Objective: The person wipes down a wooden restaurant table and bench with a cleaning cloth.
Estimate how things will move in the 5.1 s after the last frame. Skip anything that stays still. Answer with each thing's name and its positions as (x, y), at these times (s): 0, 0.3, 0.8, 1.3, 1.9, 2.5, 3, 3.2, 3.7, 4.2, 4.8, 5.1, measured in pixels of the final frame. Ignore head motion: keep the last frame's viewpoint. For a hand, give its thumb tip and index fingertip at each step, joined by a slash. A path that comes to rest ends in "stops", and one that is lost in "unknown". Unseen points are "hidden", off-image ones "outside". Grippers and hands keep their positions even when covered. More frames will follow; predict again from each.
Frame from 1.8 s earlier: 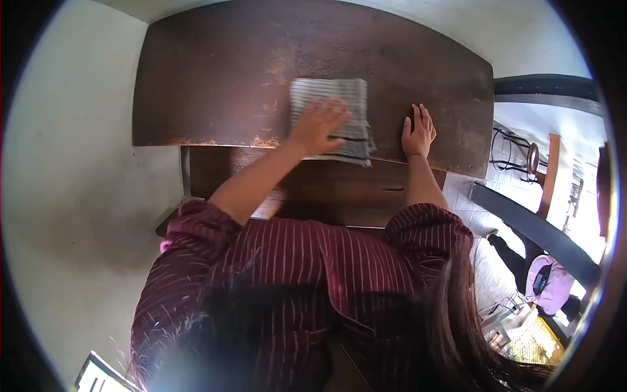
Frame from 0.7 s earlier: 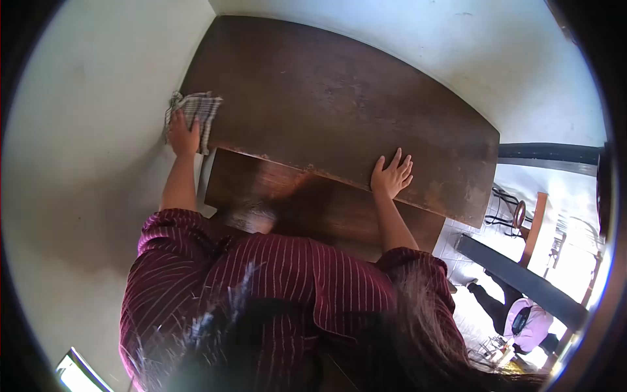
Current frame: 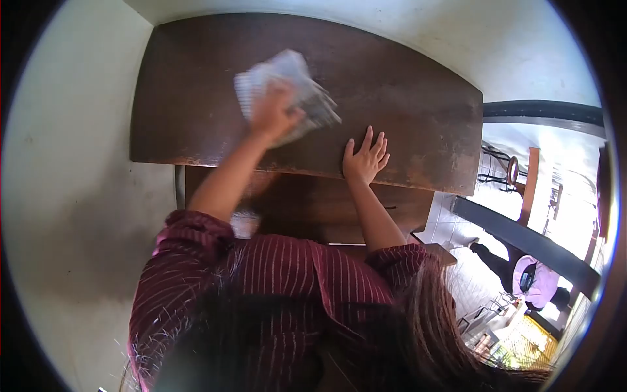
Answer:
checked cleaning cloth: (284, 98) (150, 116) (298, 138) (205, 131) (187, 110) (171, 92) (178, 47) (203, 39) (341, 69) (208, 48) (293, 68) (321, 85)
left hand: (295, 111)/(289, 84) (164, 106)/(145, 105) (311, 160)/(311, 130) (226, 128)/(201, 118) unknown

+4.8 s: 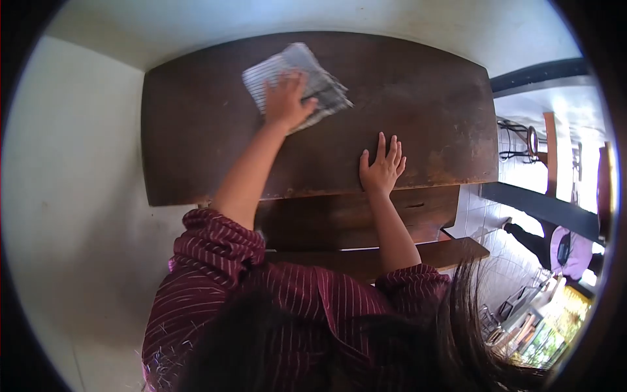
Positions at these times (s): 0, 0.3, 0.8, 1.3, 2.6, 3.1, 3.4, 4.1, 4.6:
checked cleaning cloth: (295, 88) (325, 102) (329, 107) stops
wooden bench with backrest: (328, 224) (328, 224) (315, 219) (317, 208) (322, 216) (326, 211) (336, 211) (343, 208) (332, 209)
left hand: (311, 99)/(303, 74) (326, 130)/(324, 111) (226, 257)/(224, 252) (235, 279)/(225, 261) (247, 283)/(245, 276) (235, 278)/(238, 270) (237, 282)/(237, 271) (245, 283)/(236, 270) (246, 283)/(236, 270)
right hand: (367, 151)/(383, 132) (363, 152)/(378, 133) (362, 149)/(379, 132) (354, 238)/(352, 223) (358, 272)/(348, 264) (350, 270)/(342, 263) (348, 271)/(342, 264) (421, 260)/(421, 251) (416, 257)/(416, 247)

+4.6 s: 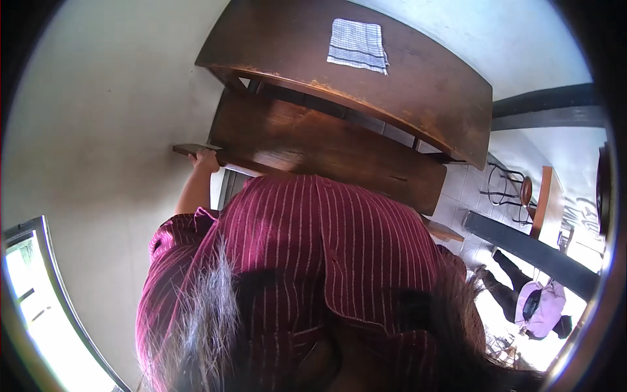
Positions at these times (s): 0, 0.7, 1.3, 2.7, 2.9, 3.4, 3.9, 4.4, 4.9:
checked cleaning cloth: (358, 46) (358, 46) (350, 30) (386, 70) (339, 58) (347, 64) (376, 76) (409, 82) (293, 37)
wooden bench with backrest: (323, 152) (363, 152) stops
left hand: (215, 168)/(212, 153) (228, 62)/(223, 52) (229, 52)/(223, 39) (226, 52)/(225, 40) (236, 49)/(236, 37) (343, 84)/(351, 69) (379, 84)/(381, 73) (408, 94)/(419, 77) (303, 41)/(298, 26)
right hand: (393, 217)/(395, 209) (382, 141)/(383, 134) (341, 28)/(358, 23) (375, 64)/(393, 65) (328, 53)/(347, 49) (400, 108)/(415, 106) (437, 111)/(451, 108) stops

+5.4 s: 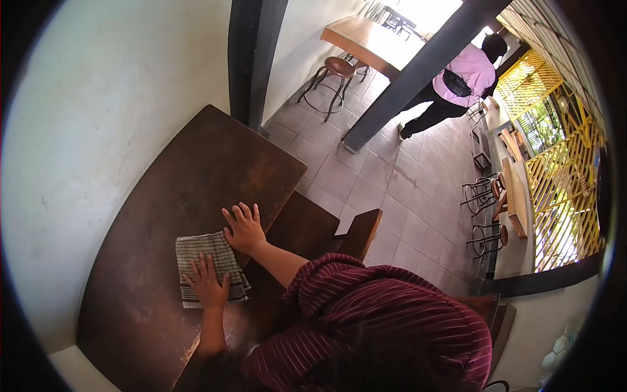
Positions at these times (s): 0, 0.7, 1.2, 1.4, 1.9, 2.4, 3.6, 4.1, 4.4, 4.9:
checked cleaning cloth: (211, 269) (144, 353) (139, 352) (143, 347) (173, 286) (158, 331) (121, 380) (95, 345) (98, 349) (135, 388)
left hand: (223, 276)/(203, 258) (145, 346)/(135, 352) (147, 343)/(134, 349) (146, 336)/(132, 342) (181, 283)/(161, 273) (175, 318)/(153, 310) (128, 370)/(112, 367) (97, 339)/(86, 337) (103, 347)/(91, 343) (142, 384)/(127, 381)
right hand: (227, 229)/(226, 208) (226, 230)/(225, 209) (227, 230)/(226, 209) (227, 229)/(226, 208) (227, 229)/(227, 209) (227, 224)/(223, 207) (203, 251)/(200, 236) (187, 270)/(183, 254) stops

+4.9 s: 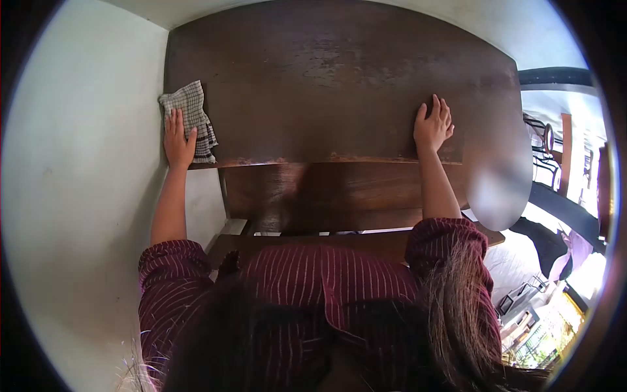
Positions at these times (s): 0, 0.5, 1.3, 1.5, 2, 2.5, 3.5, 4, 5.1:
checked cleaning cloth: (189, 122) (323, 124) (477, 134) (499, 140) (501, 92) (489, 67) (486, 133) (507, 143) (507, 143)
left hand: (195, 127)/(181, 107) (346, 145)/(340, 110) unknown
right hand: (424, 105)/(437, 95) (429, 112)/(430, 106) (494, 121)/(504, 118) (512, 131)/(522, 134) (515, 82)/(521, 94) (495, 50)/(509, 56) (512, 123)/(517, 119) (461, 299)/(455, 294) (419, 302)/(414, 291)

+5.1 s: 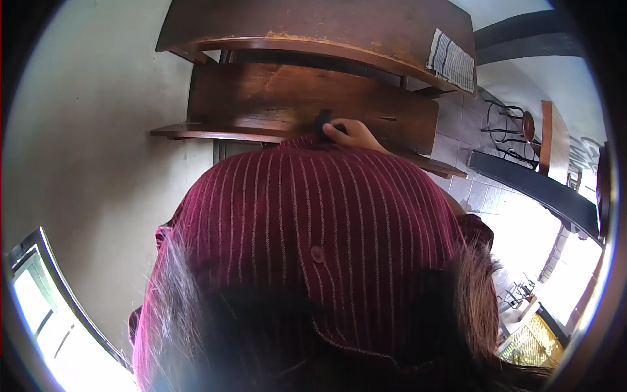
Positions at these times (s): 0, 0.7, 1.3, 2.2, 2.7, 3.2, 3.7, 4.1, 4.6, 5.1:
checked cleaning cloth: (452, 61) (452, 61) (452, 61) (451, 61) (419, 45) (436, 69) (364, 40) (458, 87) (337, 30) (341, 31)
left hand: (255, 177)/(254, 174) (263, 127)/(257, 128) (293, 100)/(286, 98) (350, 122)/(356, 127) (306, 47)/(303, 36) (308, 35)/(299, 4) (306, 39)/(300, 3) (311, 38)/(302, 4) (314, 35)/(306, 2) (218, 24)/(209, 8)
right hand: (327, 127)/(328, 133) (369, 125)/(372, 127) (367, 113)/(372, 114) (429, 69)/(429, 65) (402, 51)/(414, 42) (434, 67)/(442, 61) (361, 43)/(359, 28) (459, 72)/(468, 73) (328, 31)/(327, 14) (328, 24)/(337, 9)

